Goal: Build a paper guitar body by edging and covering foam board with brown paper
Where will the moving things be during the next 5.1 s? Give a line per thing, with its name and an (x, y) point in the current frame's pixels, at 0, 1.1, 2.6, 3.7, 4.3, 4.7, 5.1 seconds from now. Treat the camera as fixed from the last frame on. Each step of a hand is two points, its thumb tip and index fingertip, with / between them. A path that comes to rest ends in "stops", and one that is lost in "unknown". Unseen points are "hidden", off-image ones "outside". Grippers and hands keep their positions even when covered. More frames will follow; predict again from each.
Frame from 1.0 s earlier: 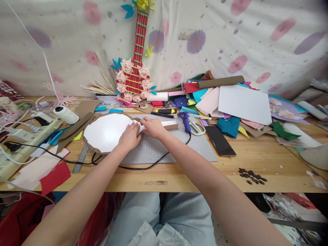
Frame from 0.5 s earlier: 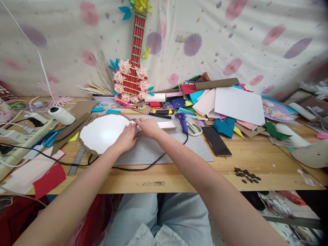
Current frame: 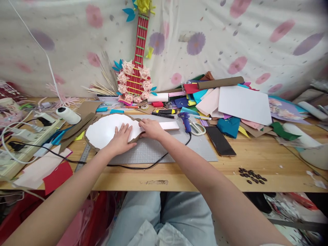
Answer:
blue hot glue gun: (186, 120) (186, 120) (172, 114) (148, 123) (148, 123) (149, 120) (150, 118)
left hand: (135, 143)/(132, 127) (134, 135)/(129, 121) (133, 126)/(131, 119) stops
right hand: (140, 135)/(140, 126) (154, 128)/(155, 123) (168, 119)/(169, 123) (145, 130)/(155, 131) (146, 130)/(156, 130) (147, 127)/(156, 127) (149, 124)/(157, 125)

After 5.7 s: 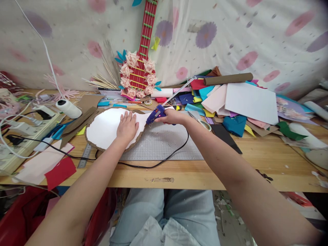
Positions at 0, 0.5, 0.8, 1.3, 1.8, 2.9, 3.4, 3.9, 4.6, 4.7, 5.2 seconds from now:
blue hot glue gun: (156, 115) (153, 118) (153, 118) (153, 118) (155, 114) hidden (192, 119) stops
left hand: (137, 122)/(135, 115) (137, 122)/(135, 115) (137, 122)/(135, 115) (137, 122)/(135, 115) (137, 122)/(135, 115) (137, 122)/(135, 115) (137, 122)/(135, 115) (137, 122)/(135, 115) (137, 122)/(136, 116) (137, 124)/(137, 117) (146, 131)/(140, 120)

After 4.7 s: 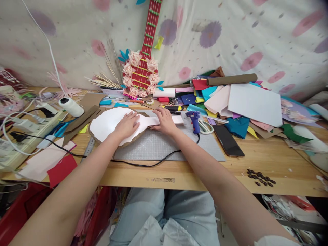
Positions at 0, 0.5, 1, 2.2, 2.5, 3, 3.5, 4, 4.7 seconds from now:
left hand: (139, 123)/(139, 116) (147, 131)/(142, 119) (145, 131)/(142, 117) (143, 128)/(144, 116) (143, 130)/(144, 118) (143, 132)/(141, 115) (139, 138)/(142, 117) (142, 135)/(142, 116) (142, 136)/(142, 115)
right hand: (150, 128)/(152, 112) (147, 129)/(149, 117) (146, 130)/(148, 120) (147, 128)/(148, 120) (147, 127)/(149, 121) (143, 128)/(148, 120) (143, 126)/(148, 120) (143, 127)/(148, 120) (141, 131)/(148, 120)

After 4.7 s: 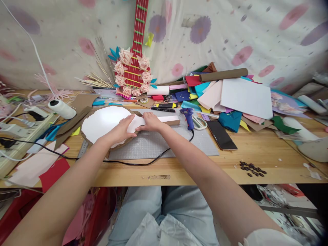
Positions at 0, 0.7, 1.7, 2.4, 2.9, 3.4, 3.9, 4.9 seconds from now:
white foam board guitar body with brown paper edging: (117, 124) (117, 124) (117, 124) (118, 123) (117, 122) (105, 124) (103, 127) (102, 130)
left hand: (137, 135)/(136, 115) (136, 131)/(136, 115) (135, 135)/(133, 116) (137, 131)/(139, 118) (142, 127)/(146, 111) (126, 123)/(130, 111) (132, 128)/(129, 118) (128, 127)/(130, 117)
right hand: (135, 131)/(142, 119) (137, 128)/(142, 119) (134, 132)/(142, 119) (148, 124)/(151, 119) (161, 121)/(161, 121) (168, 109)/(169, 101) (167, 118)/(172, 117) (170, 107)/(170, 107)

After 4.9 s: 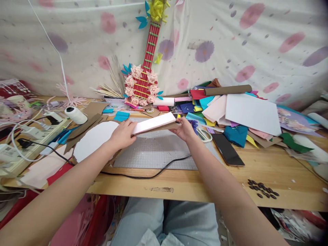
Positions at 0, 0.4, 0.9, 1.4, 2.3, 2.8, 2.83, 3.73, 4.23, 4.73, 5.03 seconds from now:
blue hot glue gun: (194, 125) (194, 125) (194, 125) (194, 125) (194, 125) (194, 125) (194, 125) (194, 125) (194, 125) (193, 125) (195, 116)
left hand: (135, 135)/(137, 125) (136, 139)/(138, 133) (136, 135)/(141, 132) (135, 136)/(140, 130) (137, 140)/(143, 130) (139, 138)/(142, 131) (140, 139)/(142, 131) (137, 139)/(141, 126) (139, 137)/(140, 125) (135, 135)/(135, 130) (136, 138)/(136, 135)
right hand: (175, 119)/(175, 118) (168, 124)/(169, 125) (163, 133)/(165, 133) (163, 132)/(163, 133) (163, 128)/(165, 130) (153, 144)/(150, 138) (153, 144)/(150, 139) (151, 138)/(150, 138) (178, 136)/(181, 138) (187, 127)/(191, 128) (189, 120)/(189, 123)

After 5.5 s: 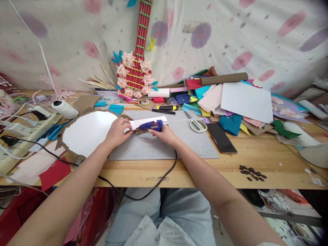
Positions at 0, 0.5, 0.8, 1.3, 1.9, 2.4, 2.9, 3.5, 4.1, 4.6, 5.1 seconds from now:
blue hot glue gun: (152, 126) (150, 127) (150, 128) (150, 128) (150, 127) (161, 121) (166, 119) (187, 115) (187, 118) (188, 121) (188, 121)
left hand: (131, 131)/(131, 131) (131, 130)/(132, 131) (132, 130)/(132, 130) (131, 130)/(131, 130) (131, 131)/(131, 128) (134, 128)/(133, 118) (134, 128)/(132, 116) (141, 117)/(139, 122) (129, 118)/(130, 118) (143, 131)/(146, 122) (140, 123)/(142, 122)
right hand: (148, 130)/(151, 131) (146, 132)/(147, 130) (146, 132)/(147, 130) (146, 133)/(147, 130) (146, 132)/(148, 130) (156, 124)/(158, 129) (161, 121)/(162, 128) (181, 116)/(182, 120) (185, 123)/(191, 122) (161, 132)/(162, 122) (159, 126)/(158, 125)

